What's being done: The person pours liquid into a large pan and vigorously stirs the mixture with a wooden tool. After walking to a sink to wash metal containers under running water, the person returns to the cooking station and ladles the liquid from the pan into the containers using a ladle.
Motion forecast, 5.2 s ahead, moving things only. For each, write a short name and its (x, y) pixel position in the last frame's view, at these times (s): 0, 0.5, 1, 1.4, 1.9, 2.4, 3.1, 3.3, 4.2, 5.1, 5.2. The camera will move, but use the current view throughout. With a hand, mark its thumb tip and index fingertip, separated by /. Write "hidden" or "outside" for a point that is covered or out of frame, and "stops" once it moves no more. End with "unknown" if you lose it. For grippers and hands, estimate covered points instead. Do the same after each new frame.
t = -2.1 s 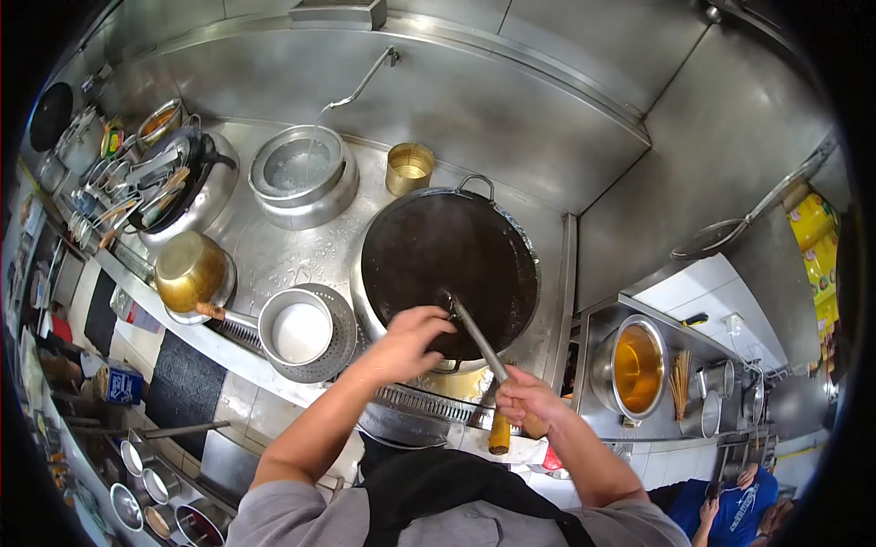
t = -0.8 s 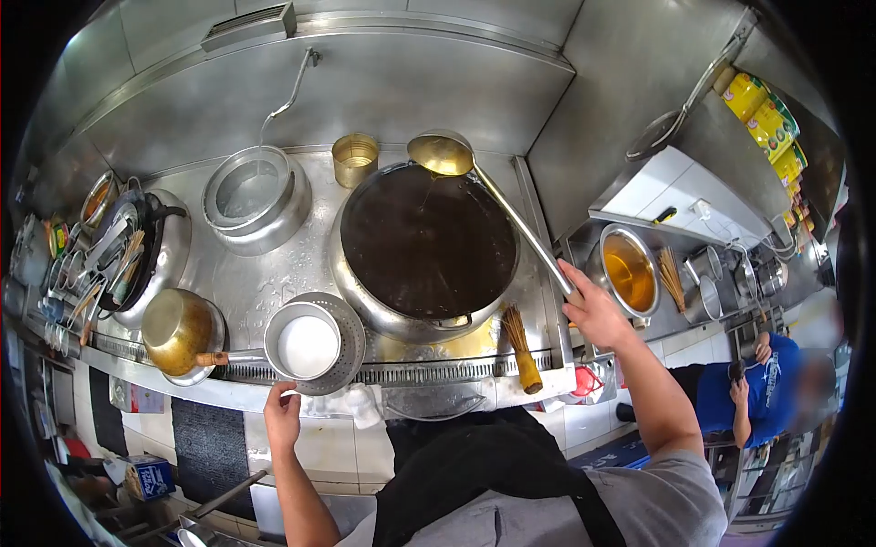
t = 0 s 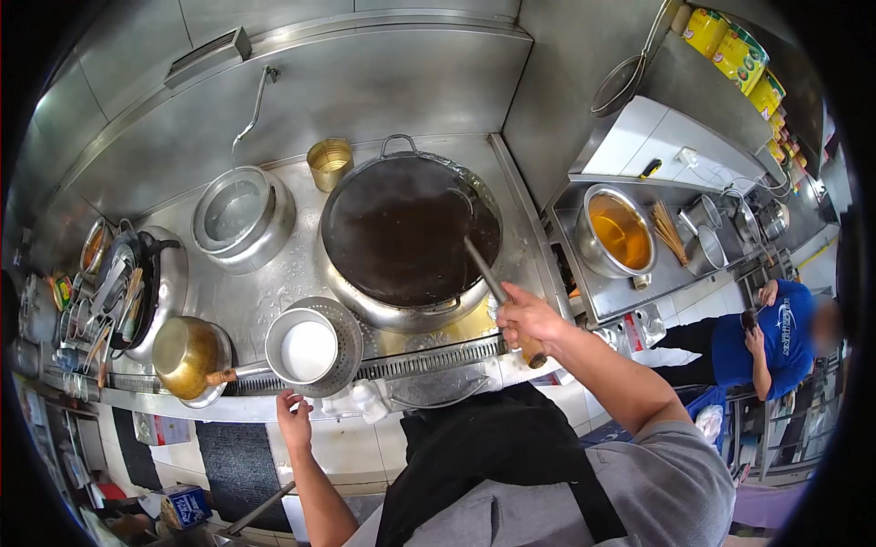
long metal ladle with wooden handle: (480, 264) (465, 266) (483, 207) (476, 190) (476, 243) (484, 238) (490, 243) (507, 218) (500, 237) (491, 239) (497, 214)
small steel pot of white slurry: (302, 347) (302, 347) (302, 347) (302, 347) (303, 347) (298, 304) (352, 183) (353, 207) (343, 202) (363, 175) (362, 173)
left hand: (303, 403)/(293, 392) (299, 386)/(286, 382) (293, 379)/(287, 380) (290, 374)/(286, 380) (288, 373)/(287, 376) (269, 334)/(268, 345) (317, 208)/(314, 218) (315, 213)/(311, 223) (307, 196)/(305, 206) (338, 167)/(328, 173) (337, 166)/(326, 172)
right hand: (498, 313)/(497, 286) (511, 313)/(490, 291) (532, 306)/(526, 254) (538, 302)/(533, 248) (521, 316)/(516, 277) (502, 248)/(502, 243) (517, 247)/(510, 243) (533, 216)/(532, 218) (525, 240)/(524, 241) (515, 238)/(512, 240) (522, 209)/(522, 212)

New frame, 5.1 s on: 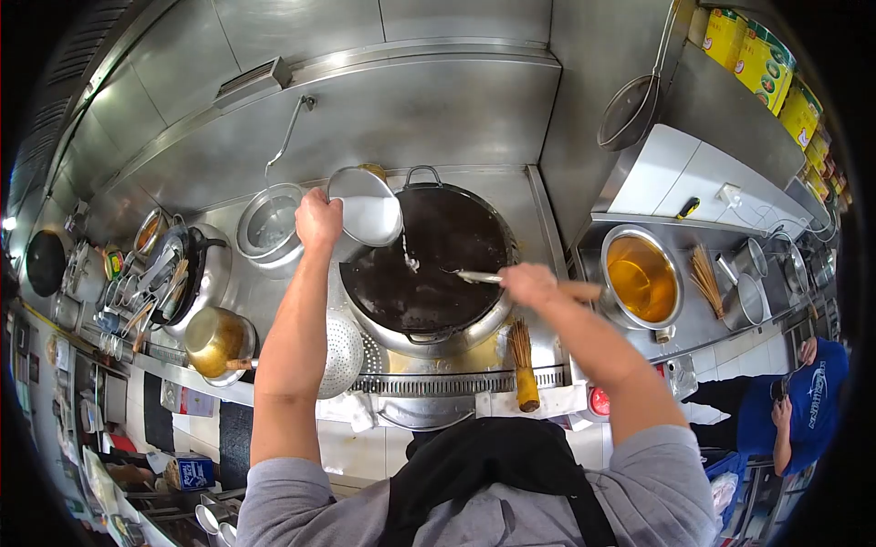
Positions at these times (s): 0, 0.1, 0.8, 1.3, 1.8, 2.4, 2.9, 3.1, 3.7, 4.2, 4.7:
long metal ladle with wooden handle: (485, 278) (490, 254) (470, 285) (481, 274) (490, 264) (464, 263) (462, 277) (486, 260) (463, 263) (462, 280) (467, 280)
small steel pot of white slurry: (363, 209) (361, 207) (362, 206) (361, 201) (360, 198) (352, 195) (354, 192) (352, 189) (346, 194) stops
left hand: (333, 203)/(325, 208) (331, 202)/(324, 207) (331, 199)/(324, 203) (332, 194)/(324, 198) (332, 191)/(326, 192) (324, 187)/(318, 189) (327, 181)/(319, 181) (324, 181)/(316, 179) (319, 181)/(313, 182) (322, 174)/(315, 177) (316, 175)/(309, 176)
right hand: (508, 280)/(508, 280) (516, 251)/(518, 253) (491, 289)/(492, 290) (506, 277)/(505, 276) (515, 267)/(517, 269) (490, 269)/(493, 270) (485, 286)/(484, 283) (513, 260)/(515, 260) (488, 270)/(489, 271) (485, 287)/(486, 289) (496, 283)/(494, 282)

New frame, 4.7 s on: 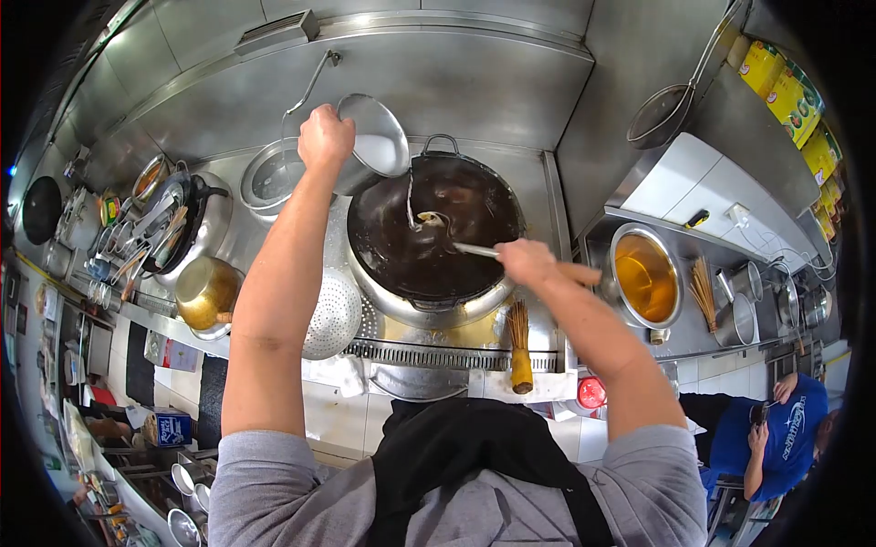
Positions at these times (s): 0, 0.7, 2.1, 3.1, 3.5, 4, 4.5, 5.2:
long metal ladle with wooden handle: (480, 252) (476, 232) (451, 292) (475, 273) (467, 265) (468, 274) (470, 255) (459, 252)
small steel pot of white slurry: (368, 141) (324, 213) (308, 313) stops
left hand: (343, 123)/(336, 124) (287, 220)/(287, 224) (452, 293)/(458, 261) (496, 281)/(486, 282) (490, 265)/(478, 269) (489, 280)/(478, 281) (488, 253)/(479, 257) (480, 255)/(468, 256)
right hand: (510, 259)/(507, 257) (502, 242)/(502, 245) (457, 305)/(451, 296) (465, 303)/(480, 301) (455, 288)/(468, 287) (464, 302)/(479, 301) (456, 270)/(473, 270) (442, 261)/(455, 261)

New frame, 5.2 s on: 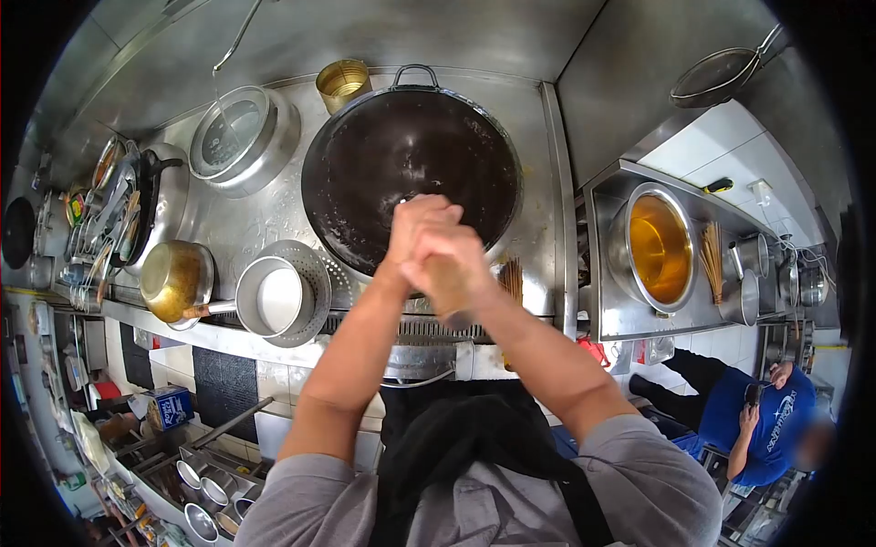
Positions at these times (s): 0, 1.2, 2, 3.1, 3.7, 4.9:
long metal ladle with wooden handle: (434, 243) (464, 250) (438, 226) (428, 259) (428, 236) (454, 260)
left hand: (464, 240)/(448, 241) (494, 246)/(484, 245) (470, 229)/(457, 224) (455, 238)/(431, 248) (450, 212)/(432, 220) (465, 240)/(443, 246)
right hand: (409, 266)/(427, 267) (443, 292)/(464, 290) (413, 249)/(440, 249) (415, 289)/(437, 290) (404, 265)/(424, 265) (440, 285)/(462, 288)

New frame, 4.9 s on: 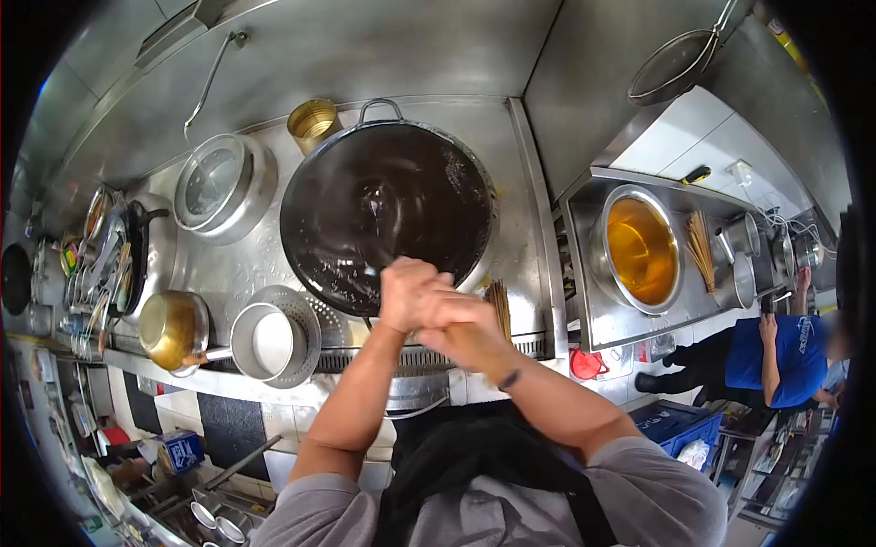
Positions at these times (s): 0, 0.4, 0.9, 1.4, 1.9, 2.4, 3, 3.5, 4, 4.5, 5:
long metal ladle with wooden handle: (424, 298) (443, 283) (422, 247) (437, 275) (453, 253) (390, 264) (437, 250) (403, 267) (430, 267) (415, 238) (415, 282)
left hand: (437, 275)/(415, 283) (462, 266)/(441, 280) (452, 239)/(432, 248) (456, 253)/(444, 262) (473, 239)/(457, 248) (428, 253)/(412, 259) (468, 247)/(454, 246) (426, 254)/(415, 257) (466, 265)/(447, 265) (450, 240)/(452, 241) (447, 271)/(424, 278)
right hand: (409, 326)/(431, 326) (430, 304)/(452, 310) (406, 258)/(423, 260) (433, 293)/(456, 295) (440, 257)/(454, 270) (371, 278)/(384, 280) (435, 258)/(445, 271) (386, 286)/(406, 291) (441, 283)/(461, 292) (399, 254)/(413, 259) (418, 305)/(434, 310)

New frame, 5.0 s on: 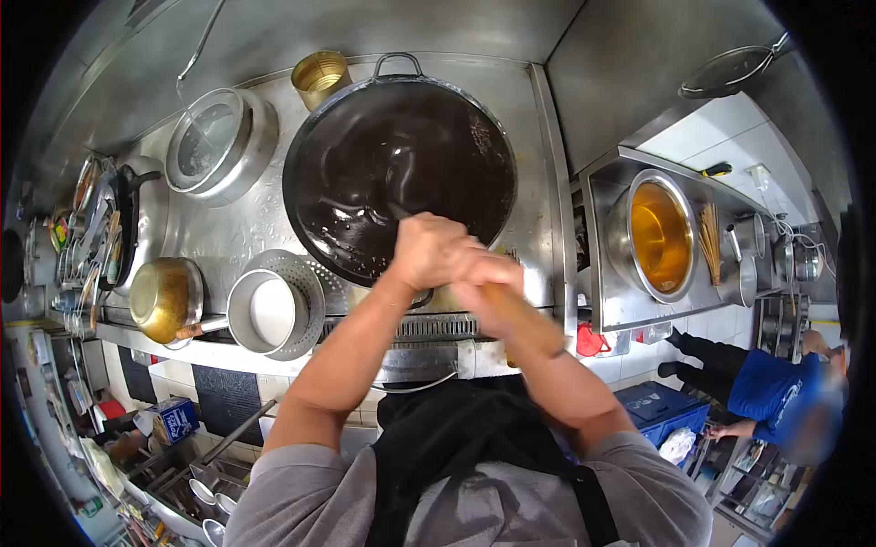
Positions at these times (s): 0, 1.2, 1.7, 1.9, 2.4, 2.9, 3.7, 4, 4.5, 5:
long metal ladle with wooden handle: (445, 257) (481, 216) (429, 228) (478, 224) (443, 217) (464, 237) (491, 218) (476, 247) (484, 205) (456, 248)
left hand: (478, 246)/(452, 252) (513, 208)/(492, 213) (460, 203)/(446, 211) (512, 218)/(497, 219) (465, 209)/(453, 213) (495, 229)/(473, 234) (523, 213)/(506, 210) (510, 240)/(489, 243) (505, 203)/(489, 206) (480, 239)/(462, 240)
right hand: (450, 286)/(467, 291) (500, 227)/(509, 242) (414, 249)/(437, 258) (496, 237)/(514, 252) (432, 233)/(446, 240) (487, 258)/(501, 267) (500, 227)/(517, 248) (498, 269)/(509, 280) (485, 219)/(504, 231) (453, 263)/(471, 274)

